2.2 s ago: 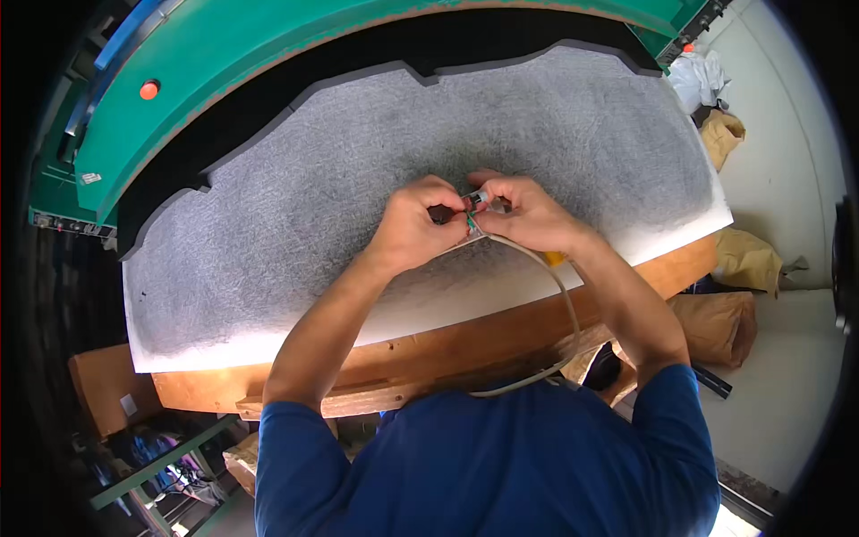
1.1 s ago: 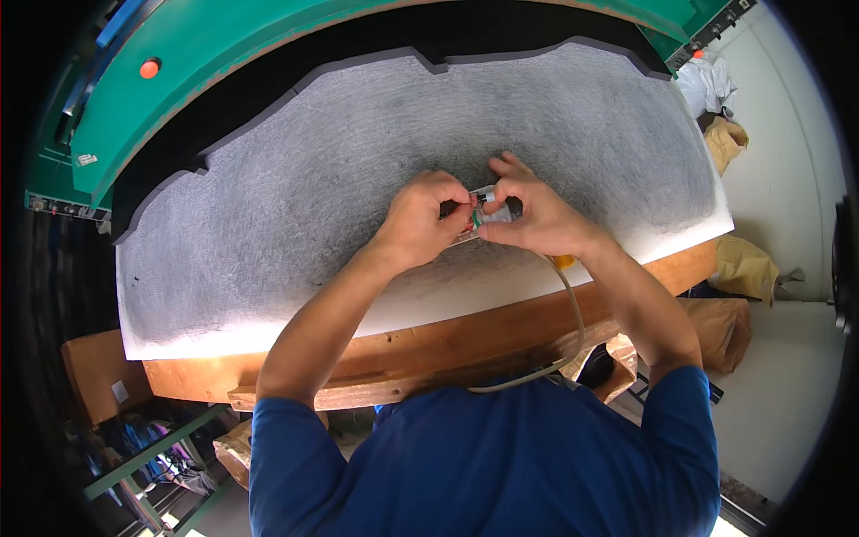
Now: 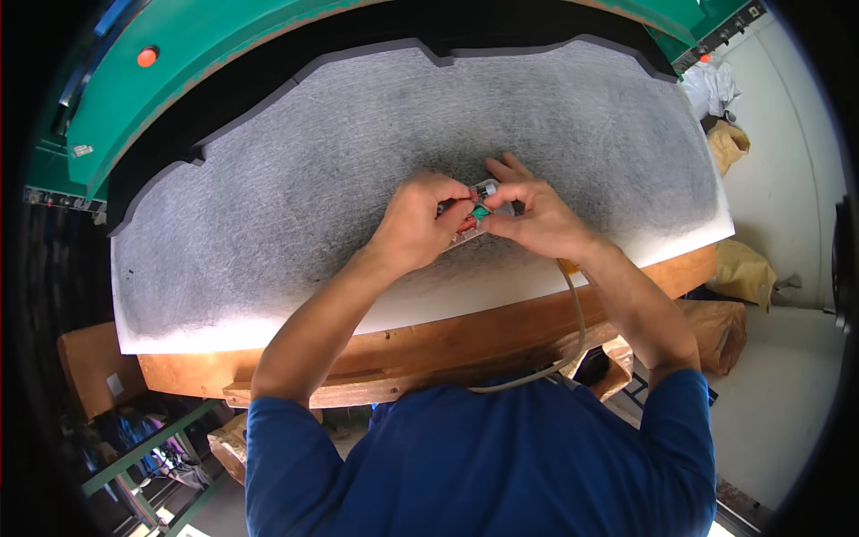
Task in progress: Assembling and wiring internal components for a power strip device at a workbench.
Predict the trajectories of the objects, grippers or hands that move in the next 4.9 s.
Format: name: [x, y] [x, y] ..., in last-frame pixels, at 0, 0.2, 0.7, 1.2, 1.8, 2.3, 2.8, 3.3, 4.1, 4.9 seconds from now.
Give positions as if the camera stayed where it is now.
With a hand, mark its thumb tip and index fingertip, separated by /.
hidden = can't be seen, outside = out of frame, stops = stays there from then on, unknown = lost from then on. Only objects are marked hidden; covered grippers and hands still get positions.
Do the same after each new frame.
left hand: [460, 204]/[461, 199] [474, 225]/[467, 206] [473, 220]/[471, 210] [470, 220]/[472, 214] [471, 216]/[469, 208] [462, 202]/[461, 196] [464, 198]/[460, 192] [467, 196]/[460, 182] [470, 213]/[471, 201] [482, 208]/[477, 200]
right hand: [486, 225]/[479, 212] [487, 225]/[481, 211] [490, 231]/[483, 213] [480, 193]/[481, 185] [487, 212]/[482, 199] [486, 216]/[482, 205] [490, 210]/[485, 196] [493, 212]/[489, 193] [495, 214]/[489, 188] [496, 211]/[481, 170]

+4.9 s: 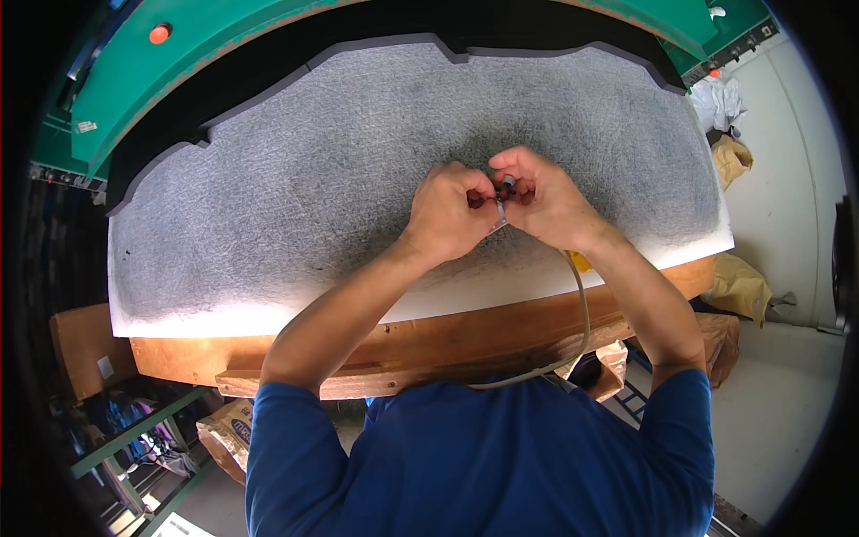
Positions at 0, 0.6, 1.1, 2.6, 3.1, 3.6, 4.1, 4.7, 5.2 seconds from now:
open white power strip with internal wiring: [476, 215] [471, 222] [470, 223] [466, 226] [471, 220] [463, 222] [475, 227] [472, 233] [478, 226]
left hand: [491, 207]/[486, 198] [485, 204]/[484, 197] [486, 213]/[485, 205] [488, 214]/[484, 206] [490, 222]/[478, 209] [492, 219]/[490, 214] [478, 195]/[480, 186] [486, 185]/[484, 178] [491, 216]/[491, 207]
right hand: [504, 210]/[491, 169] [501, 219]/[490, 167] [506, 219]/[493, 179] [511, 212]/[488, 153] [511, 210]/[490, 148] [504, 207]/[490, 158] [504, 216]/[487, 155] [508, 215]/[494, 169] [514, 213]/[494, 167]

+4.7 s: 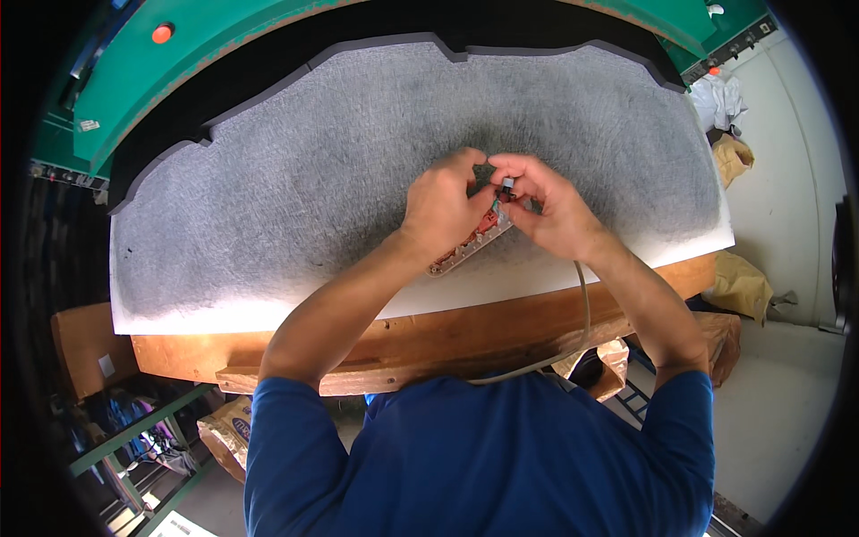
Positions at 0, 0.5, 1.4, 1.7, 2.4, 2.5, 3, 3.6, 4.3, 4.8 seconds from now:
left hand: [485, 181]/[482, 174] [490, 211]/[490, 203] [495, 214]/[491, 199] [501, 220]/[499, 210] [487, 182]/[476, 185] [487, 182]/[475, 183] [490, 208]/[490, 199] [489, 210]/[487, 200] [492, 215]/[492, 199] [488, 210]/[487, 207]

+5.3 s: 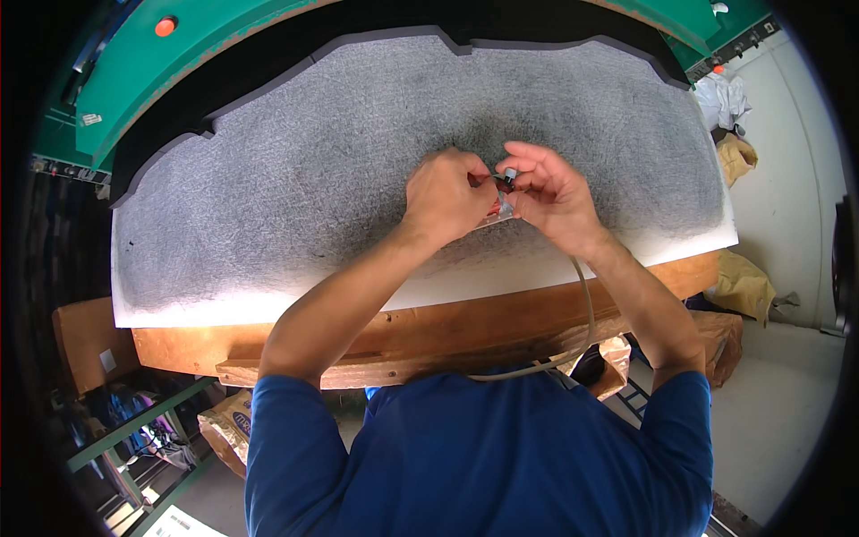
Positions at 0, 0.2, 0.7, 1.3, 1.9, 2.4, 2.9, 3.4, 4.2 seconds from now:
open white power strip with internal wiring: [476, 207] [480, 202] [480, 191] [482, 189] [480, 191] [477, 190] [481, 194] [482, 194] [475, 195]
left hand: [484, 182]/[474, 179] [490, 186]/[480, 185] [508, 190]/[506, 179] [503, 190]/[508, 180] [508, 194]/[503, 181] [498, 181]/[499, 178] [496, 173]/[492, 172] [502, 189]/[499, 180] [500, 194]/[498, 181]
right hand: [511, 202]/[507, 148] [515, 199]/[512, 148] [525, 190]/[525, 145] [522, 195]/[519, 143] [527, 188]/[523, 151] [519, 184]/[516, 160] [520, 186]/[516, 159] [522, 189]/[518, 159] [518, 187]/[518, 147]

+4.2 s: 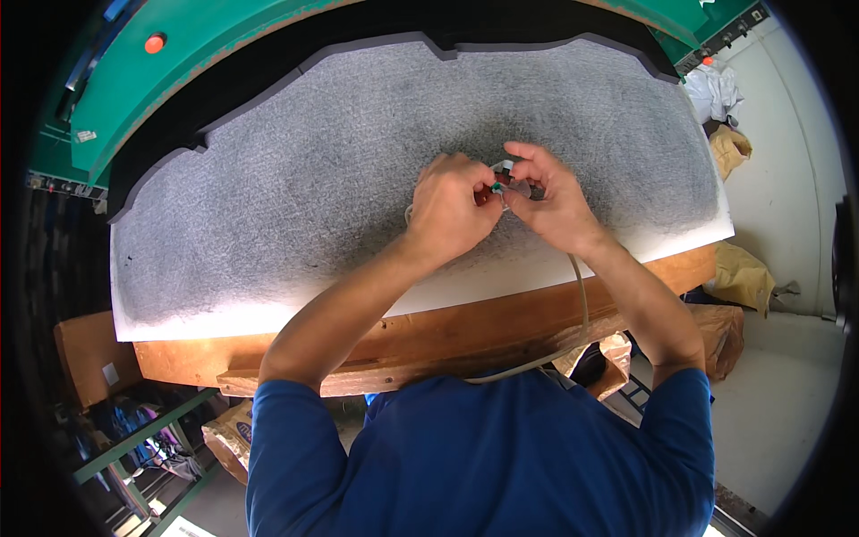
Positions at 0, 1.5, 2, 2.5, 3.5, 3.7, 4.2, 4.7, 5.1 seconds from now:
beige power cord: [585, 306] [588, 302] [587, 303] [596, 300] [573, 290] [570, 289] [574, 283] stops
left hand: [491, 197]/[488, 184] [489, 204]/[488, 180] [482, 202]/[485, 180] [477, 202]/[480, 183] [485, 222]/[492, 202] [488, 212]/[489, 195] [492, 187]/[489, 179] [491, 195]/[493, 180] [494, 189]/[498, 177]
right hand: [508, 190]/[507, 149] [521, 187]/[521, 170] [530, 201]/[529, 162] [518, 204]/[508, 160] [540, 190]/[536, 160] [539, 191]/[531, 165] [539, 175]/[530, 160] [536, 176]/[528, 165] [536, 184]/[523, 174]

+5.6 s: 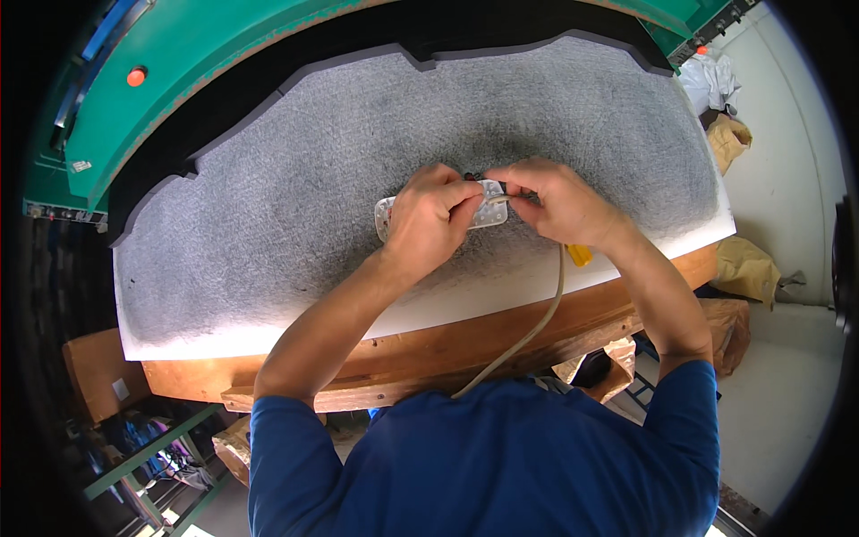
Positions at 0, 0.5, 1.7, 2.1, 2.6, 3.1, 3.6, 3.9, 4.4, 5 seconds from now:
left hand: [475, 200]/[477, 189] [467, 213]/[466, 180] [464, 216]/[466, 200] [464, 216]/[469, 198] [461, 216]/[469, 201] [464, 220]/[475, 201] [458, 226]/[474, 209] [456, 230]/[475, 212] stops
right hand: [518, 200]/[492, 176] [487, 191]/[476, 179] [491, 206]/[489, 191] [492, 202]/[485, 190] stops

